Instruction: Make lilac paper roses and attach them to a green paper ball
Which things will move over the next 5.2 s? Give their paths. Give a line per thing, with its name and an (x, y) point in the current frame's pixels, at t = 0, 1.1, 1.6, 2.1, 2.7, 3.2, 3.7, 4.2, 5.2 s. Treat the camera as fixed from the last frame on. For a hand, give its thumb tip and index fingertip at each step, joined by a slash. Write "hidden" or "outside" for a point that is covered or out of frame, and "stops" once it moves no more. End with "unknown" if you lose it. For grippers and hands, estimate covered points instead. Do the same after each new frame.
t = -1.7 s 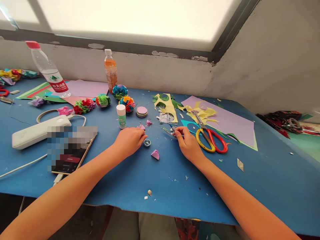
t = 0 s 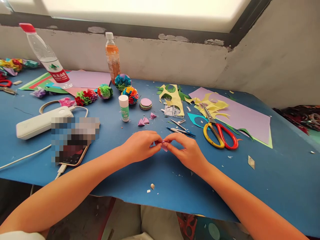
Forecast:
lilac paper rose (folded cone): (165, 146) (150, 195) (156, 160) (155, 154) (154, 155) (157, 146) (168, 137) (168, 136) (171, 138)
small folded lilac petal: (153, 116) (153, 116) (153, 116) (153, 116) (154, 124) (153, 126) (166, 130) (170, 134) hidden
stack of paper circles: (146, 103) (212, 146) stops
left hand: (159, 144)/(161, 146) (209, 152)/(217, 134) (156, 136)/(154, 134) (150, 119)/(152, 114) (149, 124)/(155, 121) (151, 125)/(155, 126) (161, 128)/(165, 128) (169, 131)/(169, 133) (170, 132)/(169, 136)
right hand: (164, 143)/(164, 144) (154, 199)/(155, 204) (159, 157)/(159, 158) (157, 150)/(155, 151) (156, 151)/(154, 151) (159, 142)/(157, 143) (167, 133)/(167, 133) (170, 131)/(169, 131) (172, 130)/(171, 133)

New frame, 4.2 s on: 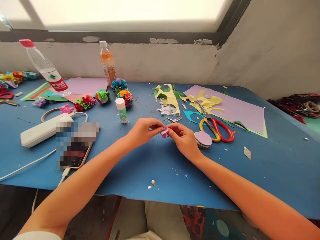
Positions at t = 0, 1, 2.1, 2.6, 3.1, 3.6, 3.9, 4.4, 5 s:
left hand: (165, 129)/(165, 130) (166, 129)/(165, 133) (167, 133)/(169, 134) (169, 135)/(167, 136) (167, 141)/(162, 142) (173, 143)/(165, 143) (174, 144)/(166, 141) (169, 133)/(168, 135) (167, 130)/(170, 128)
right hand: (165, 128)/(166, 128) (167, 127)/(167, 130) (171, 130)/(167, 132) (168, 133)/(168, 133) (166, 138)/(165, 140) (164, 142)/(163, 137) (164, 141)/(164, 137) (171, 136)/(168, 134) (170, 132)/(169, 128)

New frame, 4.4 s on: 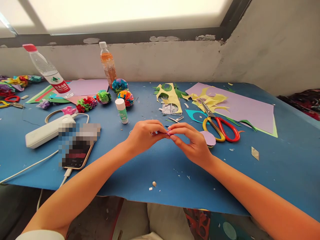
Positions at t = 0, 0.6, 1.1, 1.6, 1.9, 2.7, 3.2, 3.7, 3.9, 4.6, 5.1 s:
folded lilac petal: hidden hidden hidden (143, 127) (145, 126) (166, 123) (170, 130) (171, 134) (173, 135) hidden hidden
glue stick: (122, 111) (122, 111) (122, 111) (122, 111) (116, 109) (112, 112) stops
left hand: (169, 133)/(169, 136) (168, 131)/(170, 128) (165, 134)/(171, 124) (139, 122)/(137, 121) (146, 126)/(141, 126) (167, 122)/(162, 120) (173, 137)/(167, 132) (173, 131)/(171, 131) (172, 134)/(174, 135) (169, 129)/(170, 130) (174, 134)/(172, 136)
right hand: (172, 136)/(169, 134) (171, 132)/(169, 128) (166, 134)/(166, 133) (172, 127)/(172, 129) (167, 132)/(167, 133) (170, 130)/(170, 131) (171, 138)/(169, 140) (174, 126)/(175, 126) (172, 128)/(172, 128) (172, 131)/(170, 129) (172, 129)/(170, 132)

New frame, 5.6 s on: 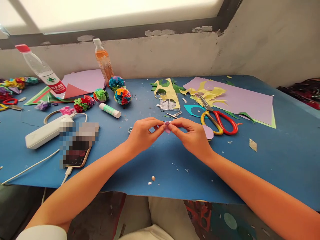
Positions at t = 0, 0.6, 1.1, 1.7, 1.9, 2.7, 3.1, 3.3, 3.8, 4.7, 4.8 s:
lilac paper rose (folded cone): (167, 128) (164, 132) (164, 136) (164, 132) (164, 133) (168, 136) (167, 143) (167, 135) (169, 131) stops
left hand: (165, 125)/(168, 125) (161, 132)/(165, 133) (160, 133)/(163, 135) (164, 130)/(167, 133) (166, 132)/(167, 134) (167, 136)/(166, 137) (167, 140)/(163, 144) (170, 132)/(162, 132) (169, 132)/(165, 131) stops
right hand: (168, 125)/(167, 127) (167, 131)/(166, 132) (164, 133)/(164, 135) (167, 129)/(165, 133) (169, 129)/(166, 135) (169, 128)/(164, 126) (167, 134)/(165, 140) (171, 129)/(168, 133) (172, 127)/(170, 130) stops

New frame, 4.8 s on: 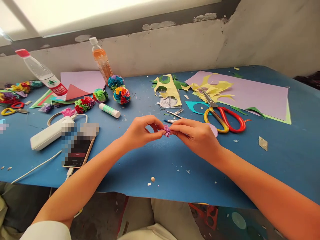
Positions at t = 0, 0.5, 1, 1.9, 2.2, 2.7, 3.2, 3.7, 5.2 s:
left hand: (165, 133)/(163, 130) (168, 129)/(170, 130) (168, 130)/(169, 131) (166, 130)/(171, 128) (171, 131)/(168, 133) (174, 140)/(165, 137) (170, 135)/(164, 128) (165, 133)/(168, 132) (165, 130)/(168, 130)

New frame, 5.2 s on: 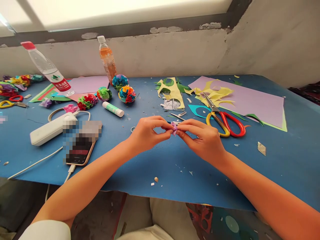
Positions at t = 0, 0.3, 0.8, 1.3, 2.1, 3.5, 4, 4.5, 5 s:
lilac paper rose (folded cone): (174, 129) (172, 128) (174, 129) (174, 128) (175, 129) (173, 153) (174, 146) (179, 129) (177, 136)
left hand: (172, 131)/(175, 131) (171, 129)/(174, 128) (176, 132)/(177, 130) (171, 131)/(177, 129) (182, 136)/(177, 133) (176, 151)/(173, 149) (178, 143)/(172, 145) (179, 137)/(173, 130) (177, 138)/(175, 137)
right hand: (177, 130)/(174, 130) (176, 131)/(172, 128) (179, 130)/(177, 134) (177, 131)/(175, 131) (180, 132)/(177, 136) (182, 147)/(178, 152) (179, 139)/(174, 141) (183, 128)/(180, 129) (181, 134)/(178, 137)

